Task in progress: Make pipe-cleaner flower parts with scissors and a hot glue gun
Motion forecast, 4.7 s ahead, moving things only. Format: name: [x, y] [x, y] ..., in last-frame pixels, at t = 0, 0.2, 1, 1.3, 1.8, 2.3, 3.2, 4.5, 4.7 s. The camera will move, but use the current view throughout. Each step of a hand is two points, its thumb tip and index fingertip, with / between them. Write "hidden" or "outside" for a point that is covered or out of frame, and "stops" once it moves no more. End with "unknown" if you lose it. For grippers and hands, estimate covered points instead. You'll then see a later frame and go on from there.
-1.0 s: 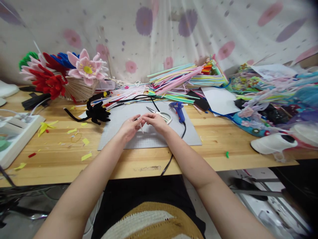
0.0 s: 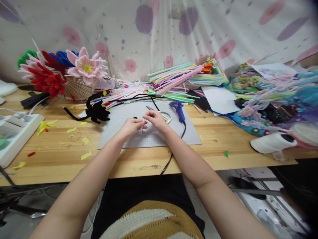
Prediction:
white-handled scissors: [163, 116] [163, 116] [163, 116] [163, 116] [163, 116] [163, 116] [158, 115] [145, 123] [145, 123]
small white pipe-cleaner piece: [142, 126] [143, 125] [138, 120] [140, 122] [142, 125] [142, 124] [135, 126] [128, 123] [127, 123]
left hand: [148, 122]/[147, 123] [146, 119]/[146, 121] [140, 116]/[140, 117] [143, 120]/[142, 120] [145, 124]/[144, 125] [146, 124]/[143, 126] [136, 121]/[136, 123] [129, 119]/[129, 120] [130, 119]/[128, 120]
right hand: [143, 117]/[145, 118] [143, 114]/[144, 116] [139, 119]/[143, 121] [139, 120]/[143, 121] [140, 121]/[143, 122] [142, 119]/[144, 121] [161, 118]/[163, 116] [149, 110]/[144, 131] [149, 111]/[145, 131]

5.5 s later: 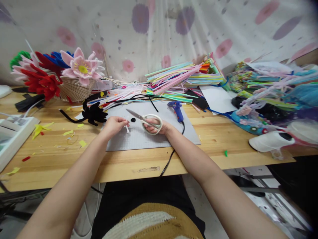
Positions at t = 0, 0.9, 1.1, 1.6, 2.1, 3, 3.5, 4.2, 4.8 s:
white-handled scissors: [146, 121] [161, 116] stops
small white pipe-cleaner piece: [127, 127] [129, 117] [132, 119] [136, 124] [139, 127] [139, 126] [141, 121] [140, 119] [138, 120]
left hand: [130, 122]/[129, 124] [133, 117]/[132, 117] [135, 118]/[135, 119] [139, 124]/[137, 125] [142, 128]/[140, 129] [142, 130]/[140, 131] [143, 127]/[139, 116] [142, 121]/[143, 115] [139, 119]/[140, 117]
right hand: [143, 117]/[147, 126] [137, 121]/[140, 116] [131, 126]/[137, 122] [137, 123]/[139, 123] [138, 125]/[139, 124] [136, 128]/[138, 126] [141, 118]/[145, 118] [141, 118]/[141, 117] [139, 121]/[139, 119]

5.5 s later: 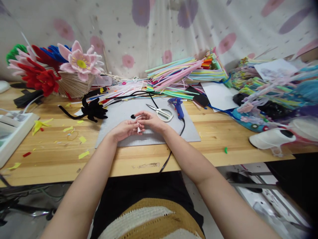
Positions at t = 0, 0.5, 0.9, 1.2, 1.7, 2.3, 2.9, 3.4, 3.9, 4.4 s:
white-handled scissors: [160, 113] [160, 113] [160, 113] [157, 111] [159, 108] [149, 113] [144, 120] stops
small white pipe-cleaner piece: [139, 128] [141, 119] [139, 119] [129, 115] [121, 113] [121, 112] [124, 113] [125, 114] stops
left hand: [141, 125]/[143, 127] [138, 118]/[141, 119] [139, 119]/[139, 119] [128, 116]/[129, 117] [119, 116]/[122, 114] [119, 115]/[121, 114] [122, 115]/[124, 115] [123, 115]/[126, 116] [128, 114]/[129, 114] [127, 112]/[128, 113]
right hand: [138, 123]/[135, 117] [140, 113]/[143, 110] [142, 112]/[145, 109] [161, 113]/[160, 112] [160, 110]/[162, 106] [155, 103]/[145, 116] [146, 109]/[141, 127] [146, 110]/[141, 128] [146, 109]/[139, 125] [143, 110]/[141, 125]

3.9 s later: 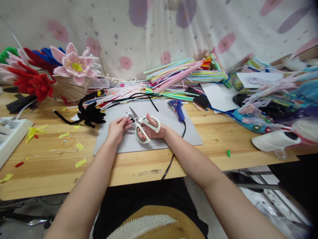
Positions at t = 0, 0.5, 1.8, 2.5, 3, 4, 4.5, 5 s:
white-handled scissors: [143, 124] [143, 124] [163, 117] stops
small white pipe-cleaner piece: [128, 116] [127, 117] [137, 121] [139, 121] [140, 120] [140, 119] stops
small black pipe-cleaner disc: [133, 120] [133, 120] [133, 120] [133, 120] [133, 120] [128, 117] [121, 116] [121, 116]
left hand: [127, 118]/[129, 118] [126, 116]/[127, 117] [137, 123]/[139, 122] [135, 122]/[134, 119] [156, 139]/[152, 126] [128, 119]/[130, 114] [137, 120]/[136, 108] [136, 119]/[135, 110]
right hand: [146, 112]/[139, 130] [143, 114]/[141, 130] [137, 121]/[140, 120] [141, 118]/[144, 118] [152, 112]/[154, 113] [141, 115]/[142, 115] [140, 116]/[141, 117] [138, 113]/[141, 116]

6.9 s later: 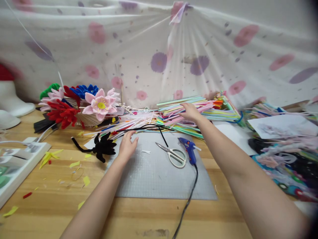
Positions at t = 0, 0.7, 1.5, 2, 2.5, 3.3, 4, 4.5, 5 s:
black pipe-cleaner flower with stem: [103, 146] [103, 146] [103, 146] [101, 137] [93, 147] stops
bunch of pastel pipe cleaners: [186, 110] [186, 112] [187, 114] [187, 114] [187, 114] [192, 114] [189, 117] [188, 119] [186, 115]
left hand: [136, 138]/[136, 132] [137, 140]/[138, 134] [109, 161]/[113, 159] [115, 148]/[117, 141] [122, 146]/[119, 139] [129, 139]/[129, 133] [124, 147]/[127, 142] [108, 162]/[114, 158] [113, 149]/[116, 146]
right hand: [179, 113]/[180, 104] [183, 120]/[181, 111] [146, 151]/[144, 149] [160, 142]/[157, 141] [170, 135]/[167, 132] [186, 120]/[183, 117] [185, 124]/[183, 114] [175, 126]/[179, 130] [177, 119]/[182, 125]

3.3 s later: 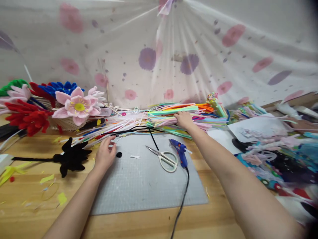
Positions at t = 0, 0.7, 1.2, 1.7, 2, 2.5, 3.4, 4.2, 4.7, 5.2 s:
bunch of pastel pipe cleaners: [183, 115] [179, 118] [179, 120] [177, 115] [178, 119] stops
small yellow pipe-cleaner piece: hidden hidden hidden [96, 148] [84, 173] [75, 171] [61, 168] [113, 166] stops
left hand: [115, 144]/[116, 138] [110, 154]/[113, 147] [90, 174]/[97, 167] [96, 156]/[101, 153] [90, 167]/[96, 167] unknown
right hand: [177, 121]/[174, 118] [176, 125]/[174, 114] [166, 128]/[169, 132] [168, 120]/[173, 126] [165, 130]/[172, 131] [114, 150]/[113, 149] [102, 141]/[102, 142] [127, 162]/[126, 162] stops

